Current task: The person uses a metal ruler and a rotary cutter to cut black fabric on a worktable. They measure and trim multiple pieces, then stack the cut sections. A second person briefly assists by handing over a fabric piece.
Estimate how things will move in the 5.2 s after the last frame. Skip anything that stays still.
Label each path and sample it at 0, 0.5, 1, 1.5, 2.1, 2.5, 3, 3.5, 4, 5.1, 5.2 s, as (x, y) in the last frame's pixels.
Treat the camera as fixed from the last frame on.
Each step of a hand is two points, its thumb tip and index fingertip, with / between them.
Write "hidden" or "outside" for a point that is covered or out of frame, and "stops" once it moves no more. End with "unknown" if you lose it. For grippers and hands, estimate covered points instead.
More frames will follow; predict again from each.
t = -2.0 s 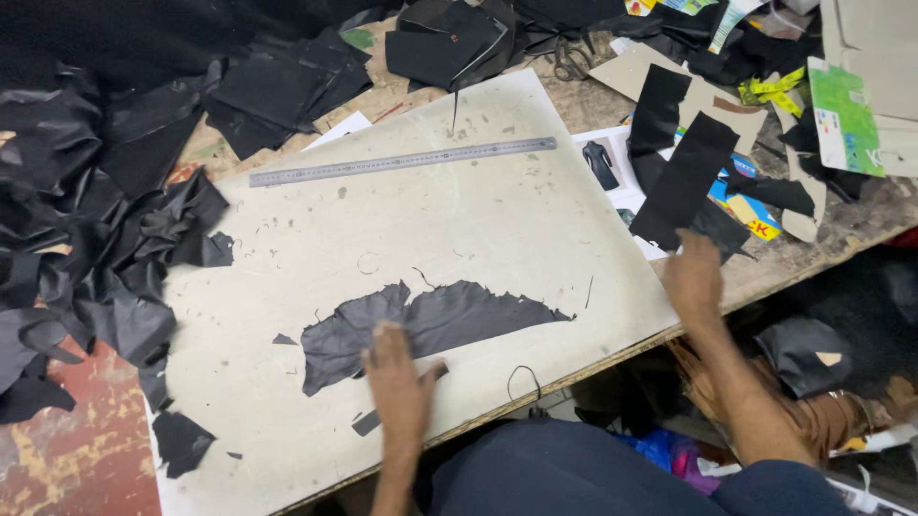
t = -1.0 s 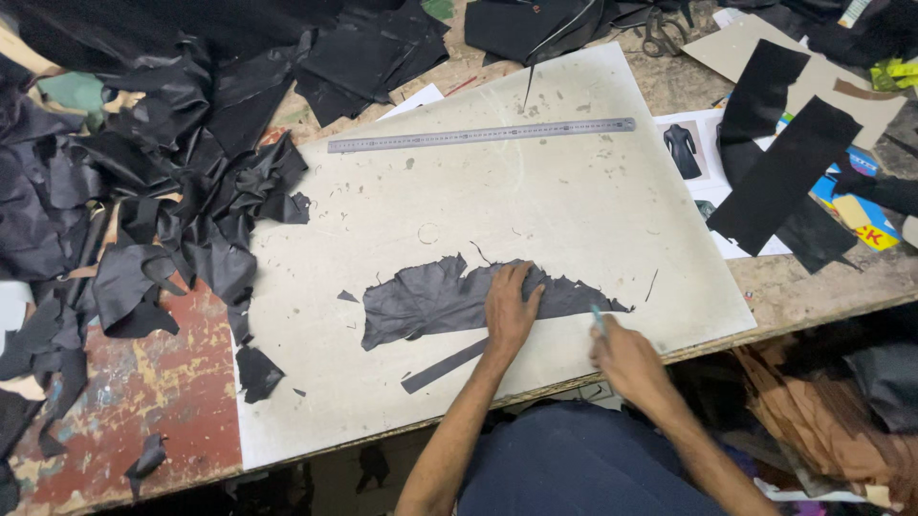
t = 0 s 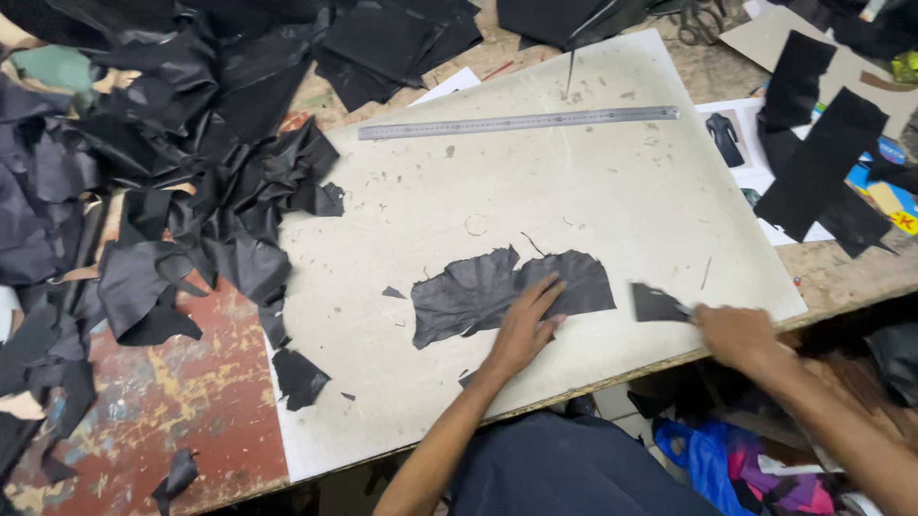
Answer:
teal utility knife: (587, 275) (569, 273) (553, 274) (565, 272) (705, 277) (494, 327) (502, 360) (546, 313) (755, 119) hidden hidden
ragged black leather piece: (495, 292) (506, 290) (509, 295) (507, 300) (506, 296) (503, 293) (484, 275) (482, 270) (491, 280) hidden hidden
triangular black leather offcut: (658, 302) (715, 317) stops
black leather rectangle: hidden hidden hidden hidden hidden hidden (550, 307) (531, 312) (739, 88) hidden hidden
left hand: (563, 320)/(562, 282) (504, 317)/(491, 232) (479, 318)/(511, 238) (472, 321)/(510, 249) (477, 316)/(497, 247) (471, 276)/(461, 275) (472, 276)/(463, 268) (461, 270)/(452, 266) (479, 289)/(468, 292) outside outside
right hand: (707, 318)/(708, 317) (510, 283)/(501, 277) (497, 285)/(487, 280) (505, 293)/(498, 287) (682, 279)/(662, 268) (490, 333)/(491, 316) (500, 371)/(499, 350) (550, 314)/(550, 302) (728, 131)/(746, 117) (454, 419)/(415, 415) (391, 393)/(354, 378)

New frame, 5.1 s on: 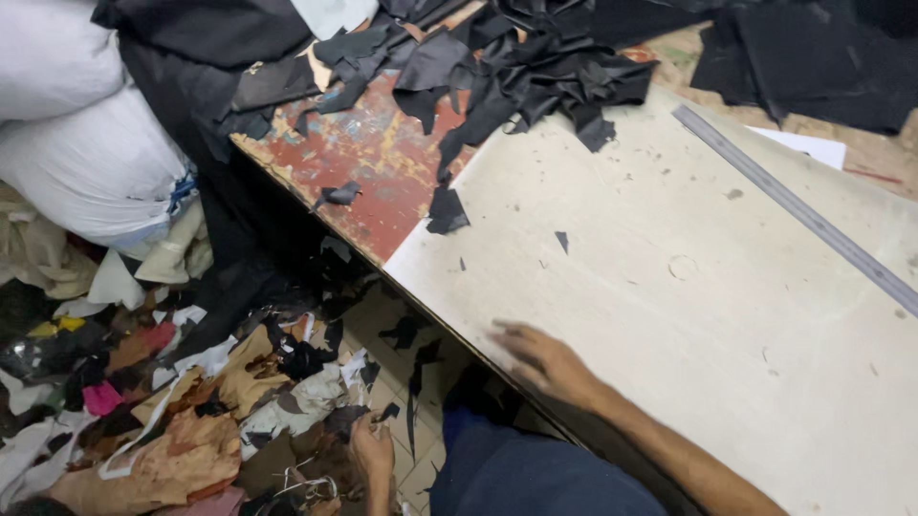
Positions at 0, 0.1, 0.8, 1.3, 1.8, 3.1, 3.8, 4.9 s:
long irregular black leather piece: (480, 122) (480, 122) (448, 186) (459, 185) (511, 210) (712, 321) (694, 314) (716, 321)
left hand: (389, 417)/(381, 405) (386, 396)/(381, 383) (393, 256)/(397, 233) (413, 230)/(387, 207) (368, 232)/(374, 226) (543, 255)/(528, 247) (525, 230)/(526, 210) (642, 430)/(648, 355)
right hand: (508, 372)/(489, 337) (492, 306)/(484, 269) (405, 286)/(392, 265) (440, 176)/(423, 163) (577, 207)/(559, 185) (584, 350)/(632, 301) (464, 303)/(515, 249) outside

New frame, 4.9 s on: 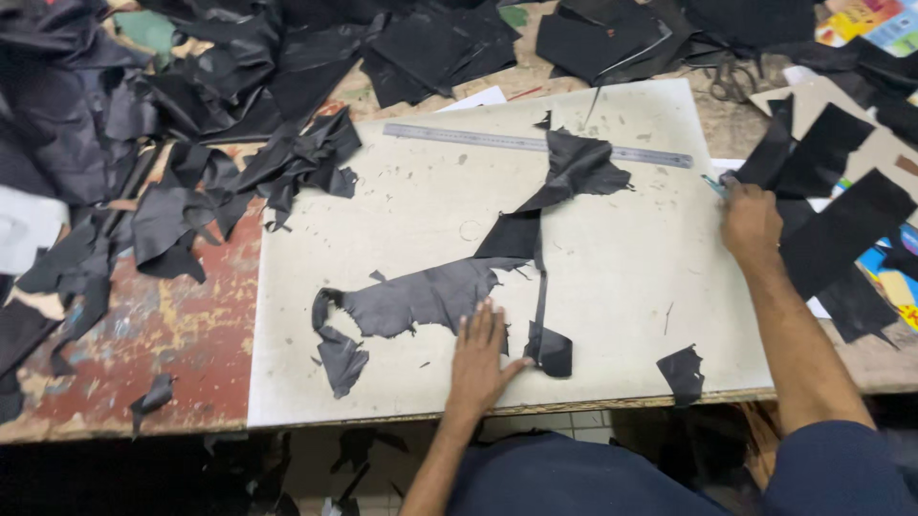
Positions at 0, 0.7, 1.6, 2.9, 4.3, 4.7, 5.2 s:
teal utility knife: (716, 186) (476, 268) (523, 356) (465, 288) (425, 306) (417, 305) (479, 287)
long irregular black leather piece: (502, 251) (503, 242) (509, 193) stops
left hand: (534, 359)/(497, 305) (462, 262)/(441, 233) (473, 266)/(448, 238) (384, 317)/(387, 293) (390, 334)/(338, 290) (389, 330)/(341, 288) (375, 331)/(339, 291)
right hand: (719, 195)/(722, 174) (480, 276)/(487, 272) (548, 366)/(553, 362) (474, 296)/(490, 290) (394, 328)/(380, 320) (382, 326)/(372, 319) (447, 307)/(427, 303)

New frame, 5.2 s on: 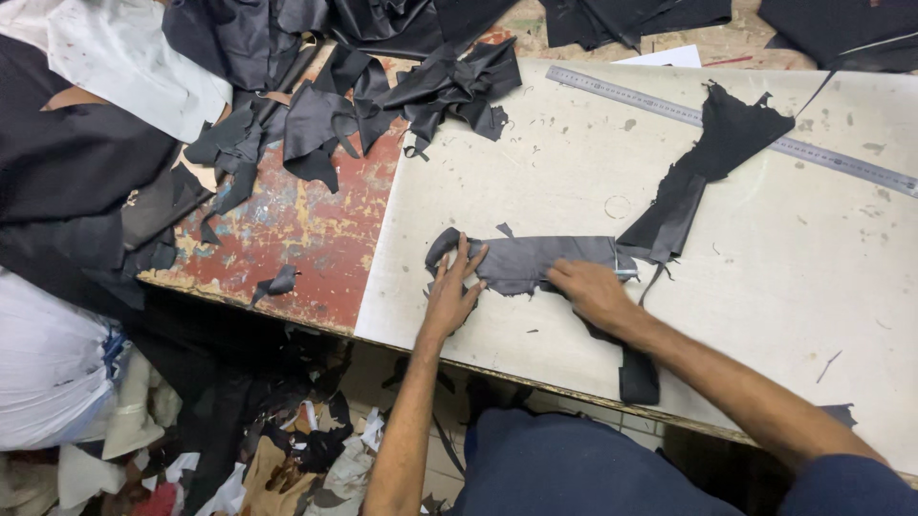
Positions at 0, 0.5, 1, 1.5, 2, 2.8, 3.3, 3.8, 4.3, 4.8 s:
teal utility knife: (621, 272) (688, 334) (495, 265) (512, 330) (695, 227) (725, 168) (733, 268) (707, 269) (752, 254) (661, 220)
long irregular black leather piece: (691, 172) (691, 172) (691, 172) (691, 172) (691, 172) (687, 188) (663, 304) (627, 256) (638, 264) (632, 261)
black leather rectangle: (545, 259) (548, 259) (552, 261) (552, 261) (649, 236) outside hidden hidden hidden hidden
jagged black leather trimming: hidden (597, 312) (629, 361) stops
left hand: (486, 282)/(462, 232) (487, 272)/(484, 238) (475, 241)/(470, 233) (464, 238)/(461, 233) (497, 279)/(495, 273) (622, 241)/(612, 241) (526, 280)/(527, 274) (516, 246)/(499, 238) (609, 316)/(629, 290) (538, 253)/(521, 251)
right hand: (566, 280)/(547, 269) (637, 313)/(624, 299) (485, 262)/(492, 251) (510, 333)/(513, 323) (695, 233)/(710, 234) (722, 179)/(712, 144) (708, 282)/(717, 296) (687, 287)/(696, 278) (737, 261)/(756, 257) (654, 222)/(654, 211)

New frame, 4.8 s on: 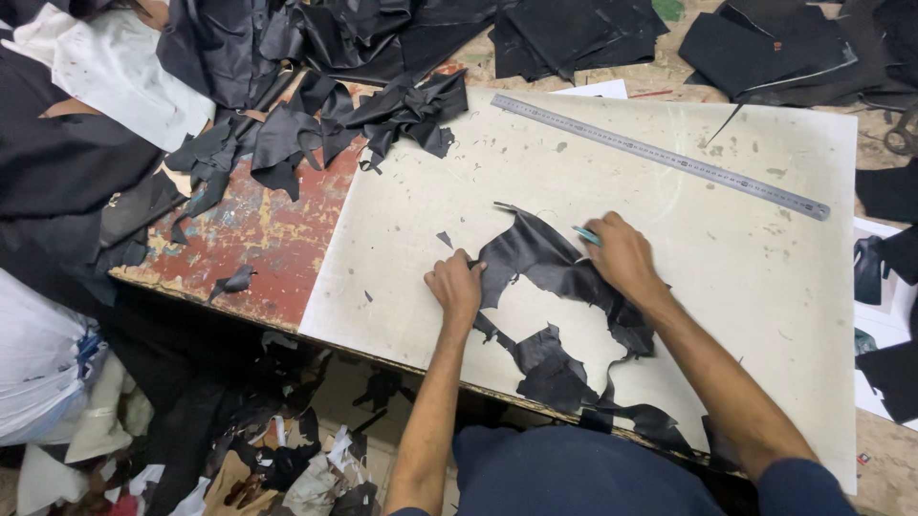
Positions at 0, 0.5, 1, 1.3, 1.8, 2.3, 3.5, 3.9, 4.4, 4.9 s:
teal utility knife: (588, 235) (540, 209) (565, 223) (585, 213) (632, 294) (567, 211) (606, 164) (569, 221) (521, 248) (668, 165)
long irregular black leather piece: (559, 272) (533, 246) (550, 258) (558, 260) (560, 260) (554, 254) (557, 261) (563, 255) (563, 263) (641, 265)
left hand: (484, 265)/(468, 263) (473, 264)/(461, 263) (552, 257)/(519, 233) (525, 252)/(487, 236) (608, 258)/(570, 215) (473, 265)/(445, 246) (463, 276)/(419, 252) (457, 274)/(431, 246) (466, 285)/(440, 251) (470, 286)/(442, 252)
right hand: (580, 236)/(582, 227) (545, 202)/(551, 196) (551, 211)/(547, 195) (569, 204)/(565, 189) (611, 310)/(628, 319) (528, 234)/(511, 227) (574, 201)/(560, 197) (544, 257)/(526, 250) (491, 293)/(481, 289) (639, 209)/(616, 204)

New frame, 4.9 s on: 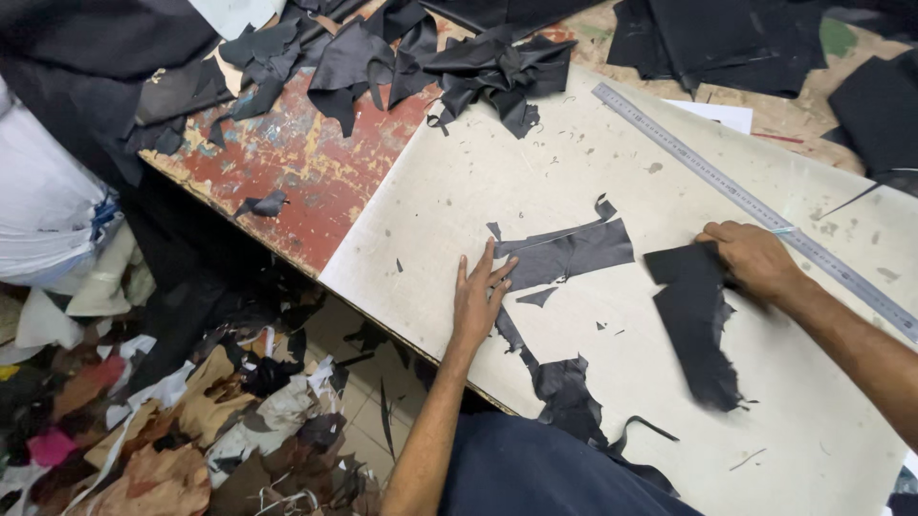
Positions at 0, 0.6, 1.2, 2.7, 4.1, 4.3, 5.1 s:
teal utility knife: (779, 231) (700, 240) (627, 248) (910, 486) hidden hidden hidden
wide black leather piece: (344, 76) (344, 76) (344, 76) (344, 76) (344, 76) (345, 50) (422, 234)
small crumpled black leather scrap: (262, 205) (262, 205) (262, 205) (262, 205) (262, 205) (253, 178) (254, 159)
left hand: (507, 282)/(489, 239) (533, 249)/(545, 227) (522, 251)/(517, 245) (504, 318)/(508, 309) (333, 230)/(308, 196) (312, 189)/(292, 160) (365, 218)/(375, 208)
right hand: (716, 258)/(691, 244) (525, 284)/(534, 275) (612, 261)/(633, 263) (668, 321)/(713, 280) (351, 140)/(331, 114) (333, 101)/(320, 87) (487, 267)/(472, 253)

